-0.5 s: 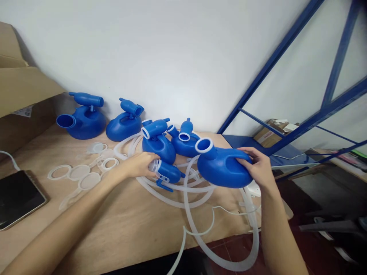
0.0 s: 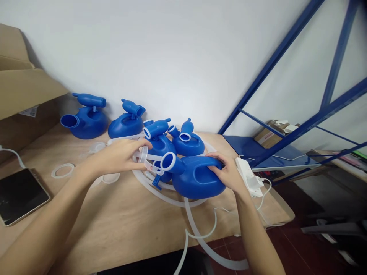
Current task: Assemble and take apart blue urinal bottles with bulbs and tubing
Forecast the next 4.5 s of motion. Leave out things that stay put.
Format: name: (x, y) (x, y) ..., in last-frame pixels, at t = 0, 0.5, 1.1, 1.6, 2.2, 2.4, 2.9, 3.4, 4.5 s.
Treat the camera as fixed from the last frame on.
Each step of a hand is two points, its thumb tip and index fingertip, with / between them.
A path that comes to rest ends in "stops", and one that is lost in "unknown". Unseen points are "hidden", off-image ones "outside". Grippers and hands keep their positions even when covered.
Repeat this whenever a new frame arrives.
blue urinal bottle with white rim: (198, 176) (194, 178) (194, 179) (193, 182) (188, 175) (188, 177) (193, 181) (188, 180) (188, 181)
translucent cap with strap: (143, 156) (149, 158) (153, 165) (161, 175) (157, 165) (160, 166) (169, 179) (167, 165) (169, 163)
left hand: (153, 165)/(151, 148) (156, 162)/(158, 140) (162, 171)/(169, 142) (166, 191)/(174, 153) (163, 162)/(165, 143) (171, 163)/(165, 145) (181, 193)/(182, 160) (180, 174)/(177, 153) (174, 169)/(185, 163)
right hand: (207, 163)/(204, 157) (206, 166)/(201, 159) (205, 167)/(197, 159) (210, 177)/(201, 169) (206, 178)/(193, 165) (205, 178)/(193, 165) (198, 173)/(193, 170) (190, 178)/(189, 166) (195, 174)/(188, 165)

